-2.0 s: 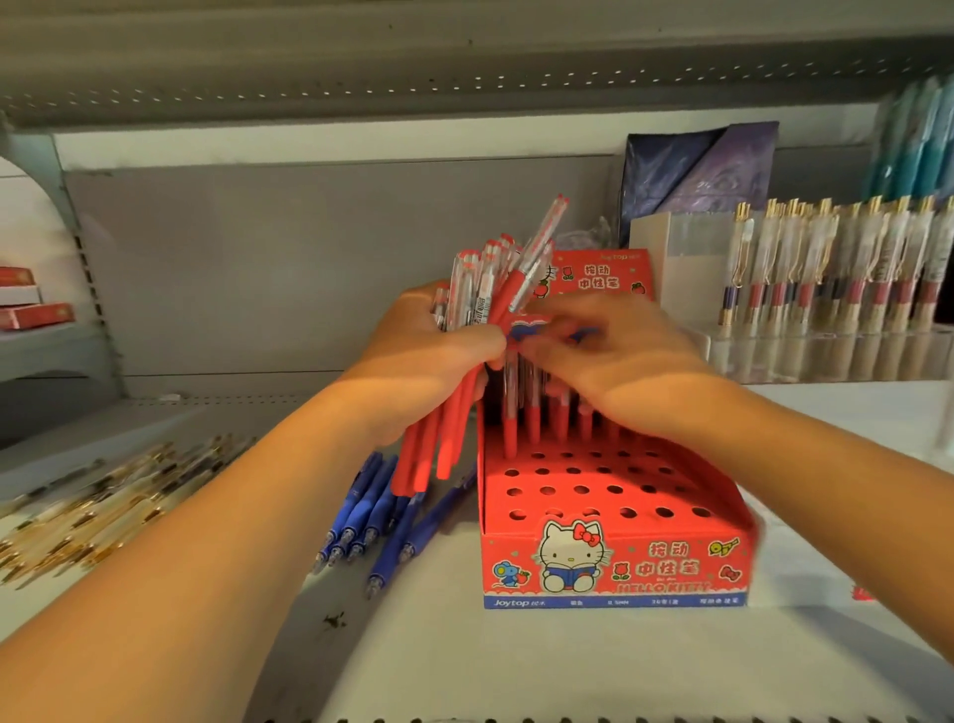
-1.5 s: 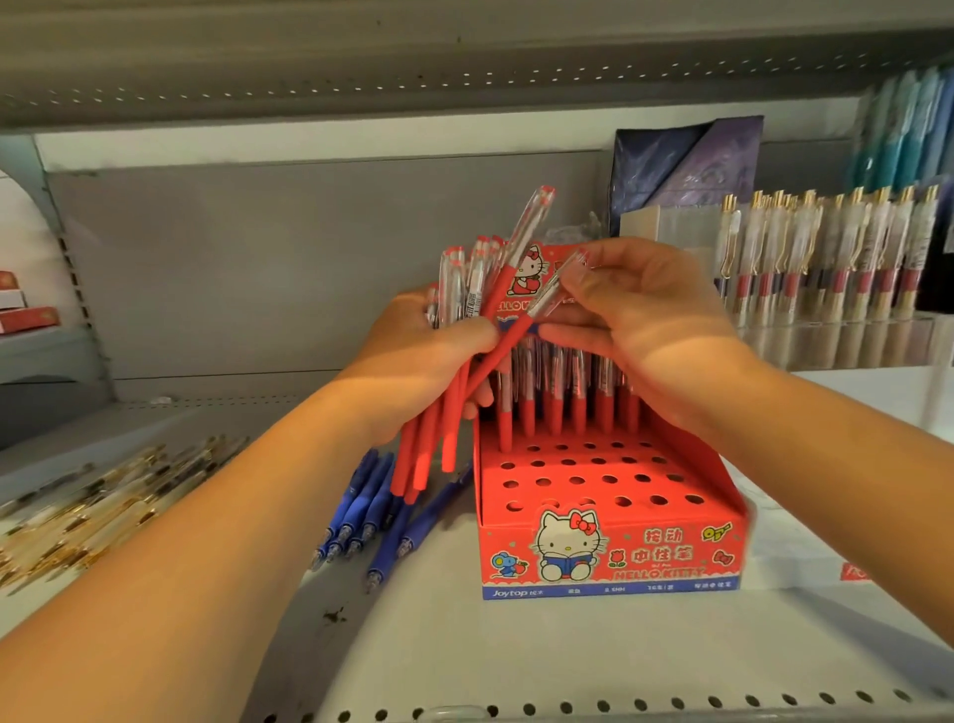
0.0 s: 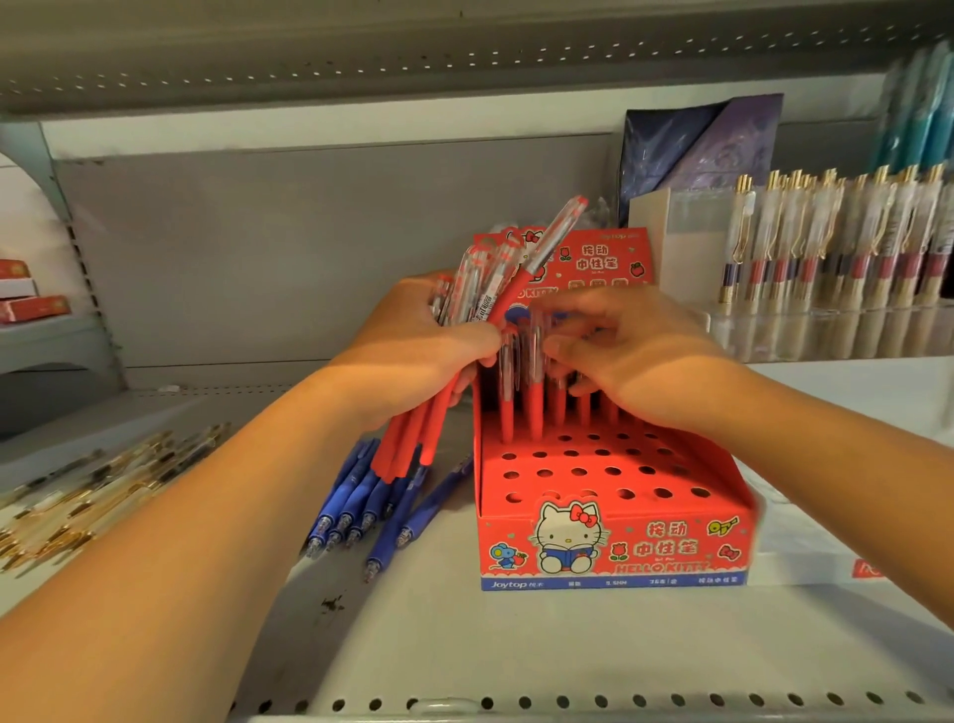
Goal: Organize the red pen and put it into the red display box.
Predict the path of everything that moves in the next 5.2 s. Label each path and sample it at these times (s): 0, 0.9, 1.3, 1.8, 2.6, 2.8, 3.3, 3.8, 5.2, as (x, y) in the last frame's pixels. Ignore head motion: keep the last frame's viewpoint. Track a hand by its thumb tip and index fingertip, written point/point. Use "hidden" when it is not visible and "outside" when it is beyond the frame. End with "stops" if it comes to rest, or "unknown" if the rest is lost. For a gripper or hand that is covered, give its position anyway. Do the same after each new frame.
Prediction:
bunch of red pens: (440, 361) (441, 376) (441, 375) (441, 377) (454, 379) (456, 378) (431, 388) (436, 388) (457, 401)
red pen with clear cap: (514, 286) (584, 299) (588, 346) (589, 363) (563, 381) stops
red pen with clear cap: hidden hidden hidden hidden hidden (503, 346) (614, 282) (598, 345) (603, 377)
left hand: (493, 341)/(493, 338) (506, 361)/(514, 360) (505, 361)/(518, 348) (502, 365)/(513, 353) (520, 365)/(515, 363) (526, 363)/(525, 367) (492, 376)/(493, 367) (493, 374)/(487, 373) (565, 362)/(543, 370)
right hand: (542, 340)/(518, 311) (626, 212)/(630, 211) (573, 290)/(586, 260) (549, 318)/(585, 275) (537, 321)/(535, 274) (548, 302)/(551, 280) (660, 228)/(646, 183) (607, 278)/(570, 256) (542, 334)/(541, 307)

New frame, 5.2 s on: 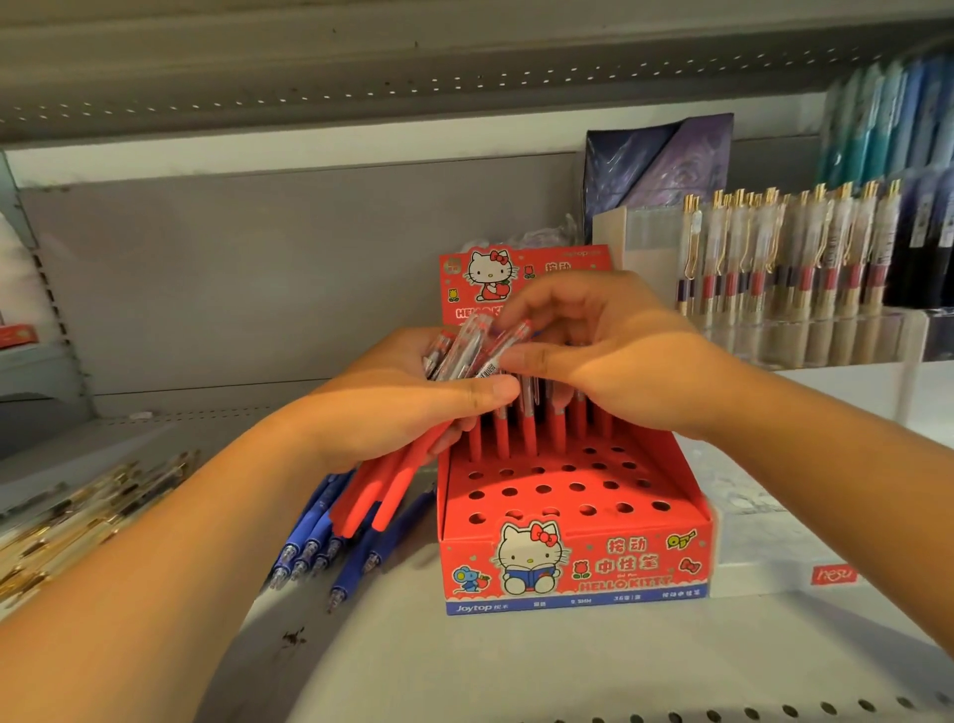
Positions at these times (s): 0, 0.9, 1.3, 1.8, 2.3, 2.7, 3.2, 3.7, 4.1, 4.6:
red pen with clear cap: (465, 398) (581, 362) (582, 384) (585, 397) stops
red pen with clear cap: hidden hidden hidden hidden (447, 391) (511, 334) (595, 349) (608, 361) (614, 385) (617, 396)
left hand: (521, 383)/(499, 391) (505, 351)/(480, 371) (503, 350)/(483, 369) (496, 370)/(487, 375) (505, 398)/(492, 394) (495, 412)/(486, 399) (468, 395)/(483, 380) (473, 398)/(481, 384) (474, 400)/(484, 386) (478, 401)/(500, 375)
right hand: (499, 355)/(496, 328) (565, 290)/(549, 279) (567, 319)/(563, 330) (566, 320)/(566, 296) (490, 359)/(494, 342) (560, 280)/(565, 260) (604, 252)/(572, 249) (610, 270)/(582, 266) (612, 318)/(592, 315) (582, 309)/(560, 294)

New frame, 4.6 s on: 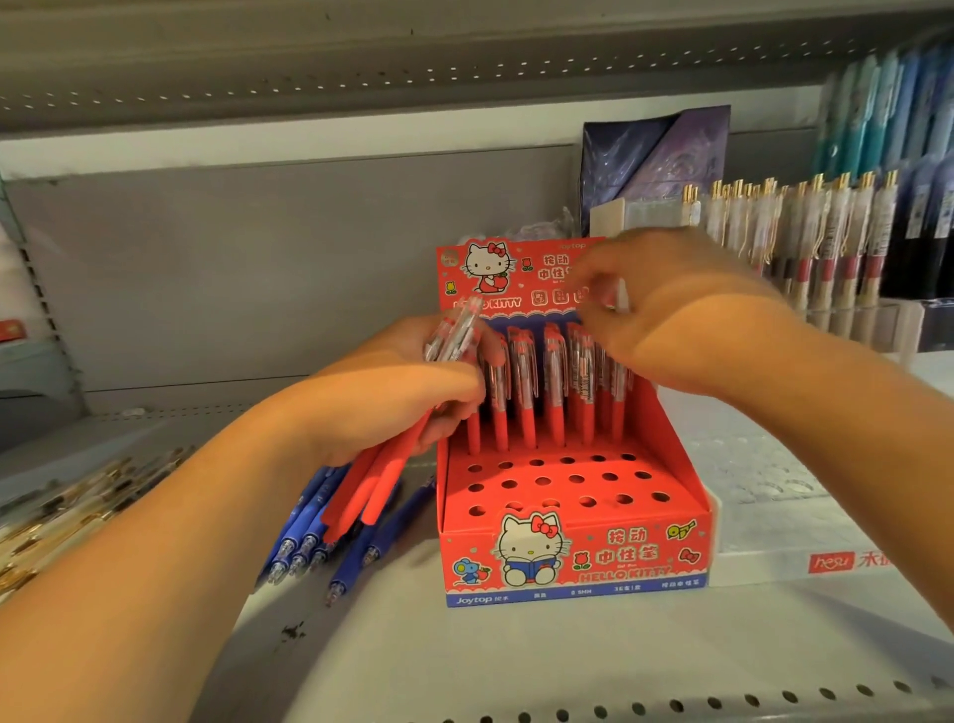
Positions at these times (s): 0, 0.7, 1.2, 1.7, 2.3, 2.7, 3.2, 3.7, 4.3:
bunch of red pens: (405, 423) (413, 424) (400, 434) (383, 397) (389, 395) (392, 385) (409, 395) (412, 393) (387, 379)
red pen with clear cap: hidden (440, 402) (507, 315) (495, 381) (500, 386) (468, 397) (470, 408) stops
red pen with clear cap: hidden hidden hidden hidden hidden hidden (434, 387) (438, 383) (534, 345)
red pen with clear cap: hidden (425, 412) (416, 417) (401, 373) (401, 369) (397, 355) (424, 354) (420, 351) (400, 348)
left hand: (477, 393)/(499, 367) (498, 394)/(505, 396) (454, 412)/(512, 385) (422, 367)/(463, 337) (438, 354)/(490, 327) (432, 337)/(443, 295) (477, 330)/(507, 266) (477, 307)/(505, 285) (426, 323)/(453, 299)
right hand: (581, 301)/(558, 286) (483, 331)/(487, 339) (578, 241)/(579, 228) (531, 305)/(526, 291) (522, 318)/(520, 294) (491, 378)/(456, 330) (474, 333)/(488, 316) (482, 307)/(482, 321) (559, 253)/(570, 253)

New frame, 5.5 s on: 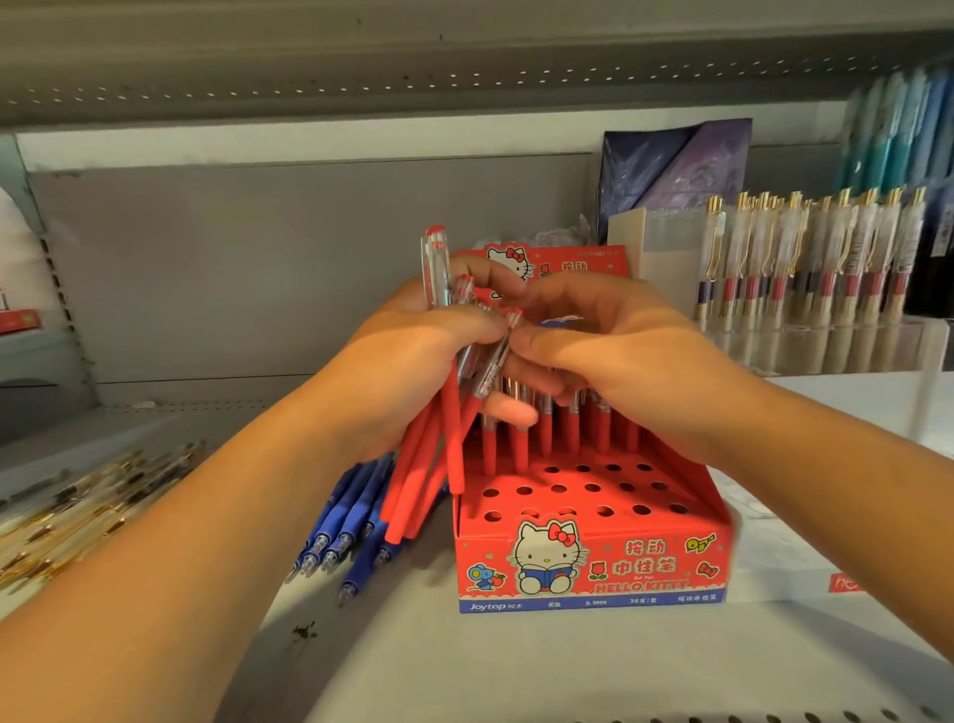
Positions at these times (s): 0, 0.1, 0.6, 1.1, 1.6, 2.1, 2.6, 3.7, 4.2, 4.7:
bunch of red pens: (438, 400) (440, 401) (431, 383) (429, 375) (428, 375) (434, 375) (443, 383) (443, 361) (439, 365) (440, 370)
red pen with clear cap: (471, 410) (470, 409) (519, 332) (571, 367) (560, 379) (550, 408) stops
red pen with clear cap: hidden hidden hidden hidden hidden hidden (455, 392) (600, 373) (579, 394) (601, 384)
red pen with clear cap: (446, 359) (450, 361) (434, 347) (430, 337) (426, 338) (436, 340) (446, 359) (432, 345) (433, 349) (436, 353)
left hand: (509, 321)/(528, 296) (510, 321)/(530, 295) (504, 313)/(523, 279) (485, 295)/(505, 279) (475, 314)/(513, 293) (494, 299)/(481, 290) (531, 311)/(527, 320) (489, 280)/(523, 303) (495, 286)/(526, 312) (500, 291)/(529, 320)
right hand: (506, 333)/(498, 312) (504, 340)/(496, 316) (575, 243)/(584, 247) (555, 285)/(592, 265) (545, 291)/(585, 279) (530, 371)/(552, 354) (520, 342)/(515, 290) (582, 280)/(583, 264) (566, 294)/(577, 287) (600, 286)/(604, 284)

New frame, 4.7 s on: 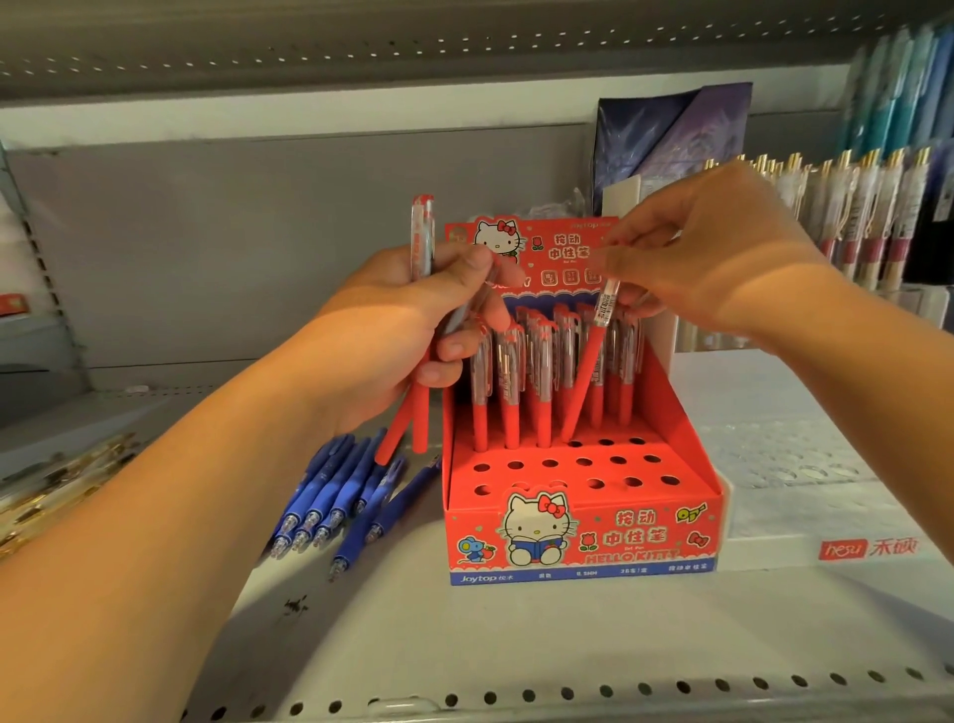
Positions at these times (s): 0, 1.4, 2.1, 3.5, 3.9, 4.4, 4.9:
red pen with clear cap: (592, 355) (575, 381) stops
red pen with clear cap: hidden (462, 379) (595, 332) (609, 374) (606, 373) (609, 380) (609, 380)
red pen with clear cap: (422, 325) (441, 343) (441, 325) (510, 357) (514, 365) (539, 377) (623, 327)
left hand: (487, 261)/(517, 289) (522, 279)/(534, 299) (475, 241)/(467, 283) (524, 313)/(517, 301) (529, 319)/(522, 307) (546, 329)/(544, 316) (444, 312)/(433, 278)
right hand: (591, 256)/(596, 253) (512, 323)/(514, 290) (589, 238)/(580, 226) (601, 301)/(595, 295) (607, 326)/(589, 306) (532, 261)/(531, 249) (604, 226)/(602, 209)

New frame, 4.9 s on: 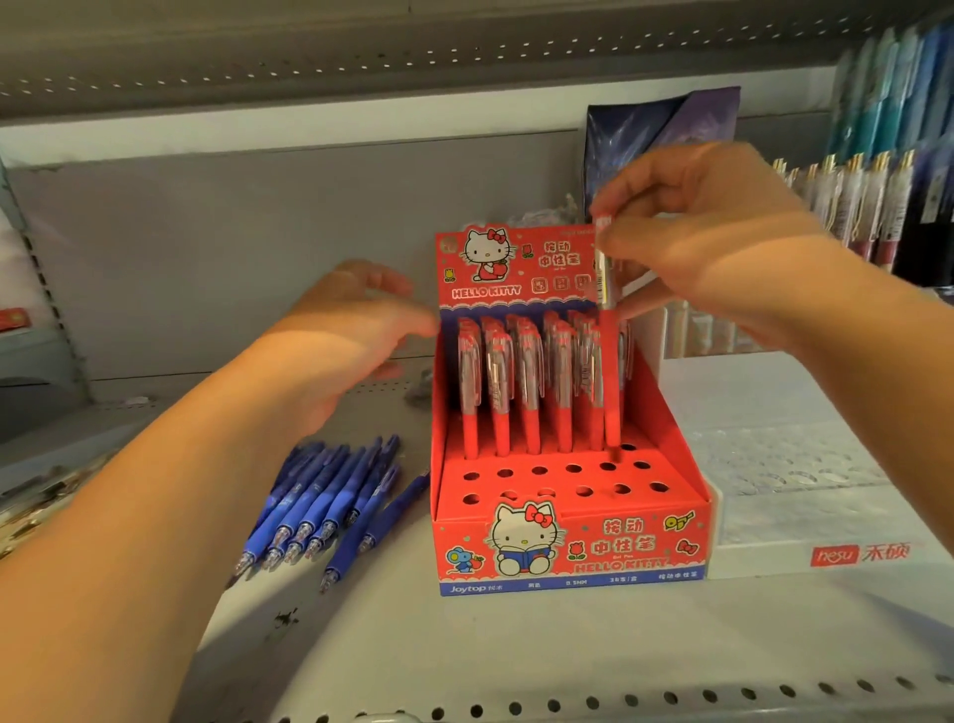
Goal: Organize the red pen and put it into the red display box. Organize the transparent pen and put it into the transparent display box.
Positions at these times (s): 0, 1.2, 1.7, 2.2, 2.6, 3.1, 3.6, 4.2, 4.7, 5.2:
red pen with clear cap: (608, 335) (636, 374) (634, 385) hidden hidden hidden hidden hidden hidden hidden
bunch of transparent gold-tipped pens: (33, 496) (33, 496) (33, 496) (33, 496) (33, 496) (33, 496) (17, 533) outside (19, 532) (25, 535)
left hand: (433, 322)/(422, 289) (439, 425)/(479, 403) (450, 383)/(469, 407) (350, 363)/(362, 337) (53, 452)/(89, 419) outside (61, 487)/(75, 474) (48, 513)/outside (78, 514)/(40, 527) (93, 508)/(51, 516)
right hand: (588, 235)/(587, 219) (641, 327)/(633, 320) (618, 309)/(622, 295) (498, 355)/(467, 298) (283, 372)/(283, 334) outside/(60, 454) (6, 532)/(65, 506) (23, 529)/(61, 524) (24, 531)/(70, 525) (27, 524)/(64, 526)

